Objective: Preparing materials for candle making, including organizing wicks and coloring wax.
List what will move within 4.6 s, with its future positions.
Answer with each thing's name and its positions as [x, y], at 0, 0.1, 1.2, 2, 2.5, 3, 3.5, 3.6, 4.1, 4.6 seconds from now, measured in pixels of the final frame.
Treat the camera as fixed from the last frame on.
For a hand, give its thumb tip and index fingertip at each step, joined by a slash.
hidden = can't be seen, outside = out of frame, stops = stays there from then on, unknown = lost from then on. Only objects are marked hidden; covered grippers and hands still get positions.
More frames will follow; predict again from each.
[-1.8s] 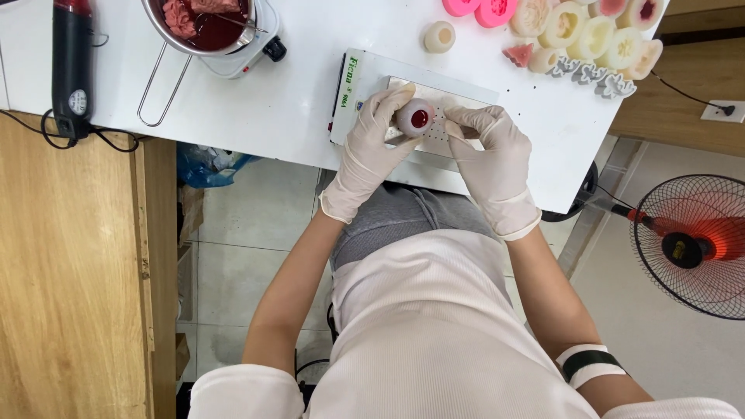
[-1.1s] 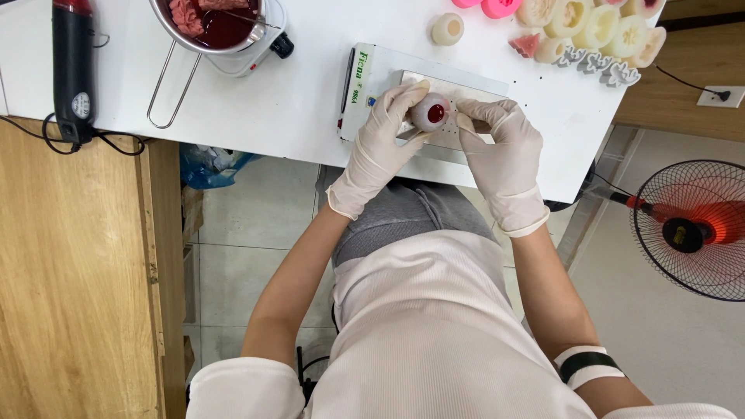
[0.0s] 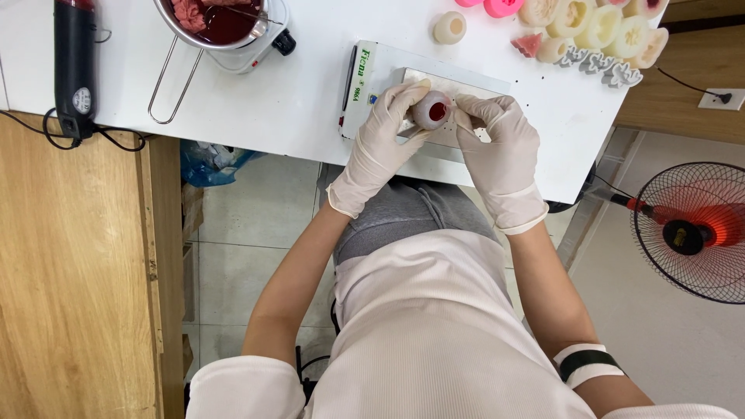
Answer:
small round silicone mold filled with red wax: [433, 111] [432, 111] [429, 111] [434, 113] [437, 119] [444, 121] stops
thin white stick: [453, 107] [453, 107] [467, 106] [445, 90] [447, 101] [451, 109] [457, 112] [456, 111] [457, 115] [460, 119]
left hand: [429, 135]/[427, 86] [429, 134]/[426, 86] [441, 139]/[424, 87] [439, 133]/[424, 89] [439, 141]/[432, 93] [447, 139]/[441, 96] stops
right hand: [458, 115]/[463, 105] [457, 115]/[461, 104] [474, 113]/[482, 94] [457, 92]/[453, 81] [460, 109]/[447, 94] [467, 109]/[451, 97] [473, 111]/[456, 100] [473, 110]/[455, 100] [473, 116]/[457, 106] [473, 119]/[456, 110]

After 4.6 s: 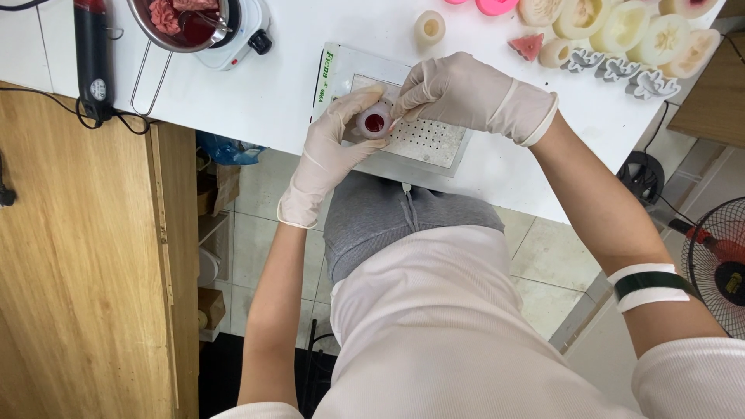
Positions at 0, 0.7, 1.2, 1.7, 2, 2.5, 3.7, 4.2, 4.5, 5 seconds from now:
small round silicone mold filled with red wax: [375, 120] [374, 117] [374, 117] [370, 116] [366, 116] [364, 106] stops
thin white stick: [396, 121] [398, 120] [396, 97] [395, 94] [403, 92] [395, 100] [387, 109] stops
left hand: [386, 146]/[379, 92] [377, 153]/[402, 132] [380, 155]/[379, 139] [389, 128]/[352, 83] [380, 128]/[363, 88] [374, 122]/[374, 82] [381, 137]/[376, 76] [383, 132]/[374, 73] stops
right hand: [411, 122]/[392, 112] [412, 120]/[394, 113] [411, 104]/[398, 86] [411, 96]/[400, 81] [412, 100]/[403, 84] [405, 109]/[395, 92] [397, 118]/[388, 102] [401, 111]/[385, 102] [402, 113]/[384, 107] [405, 107]/[386, 106]

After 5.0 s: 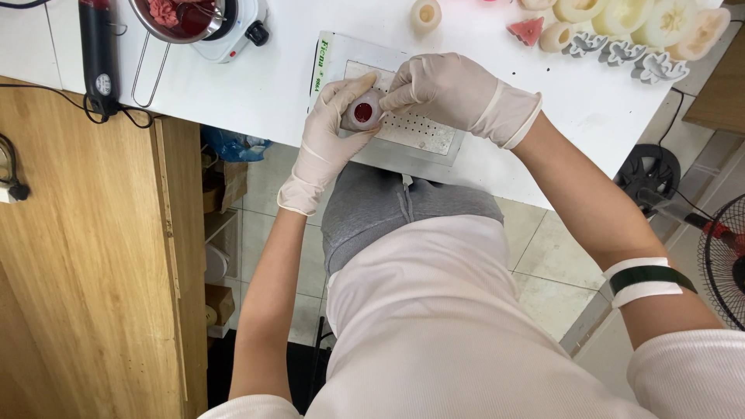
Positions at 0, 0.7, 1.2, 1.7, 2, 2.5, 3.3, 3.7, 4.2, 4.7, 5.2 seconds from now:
thin white stick: [383, 113] [383, 109] [383, 99] [384, 94] [384, 92] [383, 93] [393, 96] [395, 115] [376, 126] stops
right hand: [403, 110]/[383, 109] [402, 108]/[384, 105] [399, 108]/[385, 103] [397, 106]/[385, 102] [397, 103]/[384, 102] [391, 105]/[397, 95] [410, 104]/[395, 98] [405, 123]/[398, 109] [387, 134]/[380, 121] [394, 134]/[385, 127] [394, 131]/[387, 126]

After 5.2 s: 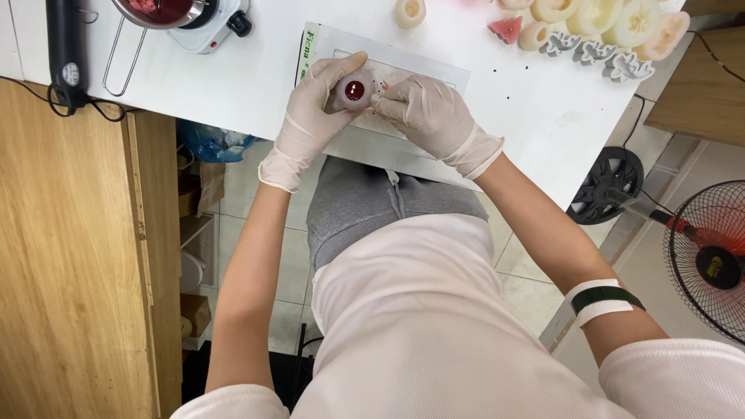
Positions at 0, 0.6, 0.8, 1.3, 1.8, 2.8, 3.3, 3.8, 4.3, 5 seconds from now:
small round silicone mold filled with red wax: [355, 90] [354, 90] [353, 94] [350, 98] [339, 84] [338, 87] [337, 83] stops
thin white stick: [371, 107] [373, 108] [372, 109] [375, 98] [361, 93] [358, 101] [352, 108] [355, 101] [359, 98] [360, 95]
left hand: [367, 113]/[364, 55] [362, 114]/[362, 56] [361, 114]/[360, 59] [358, 118]/[349, 62] [345, 114]/[341, 56] [341, 108]/[337, 55] [344, 104]/[334, 56] [343, 109]/[331, 49] [343, 103]/[334, 52] [343, 101]/[335, 50]
right hand: [385, 111]/[379, 104] [377, 119]/[383, 107] [389, 113]/[377, 103] [389, 110]/[381, 102] [374, 96]/[365, 87] [364, 105]/[361, 95] [364, 112]/[360, 101] [364, 104]/[359, 98] [366, 103]/[363, 94] [365, 95]/[361, 85]

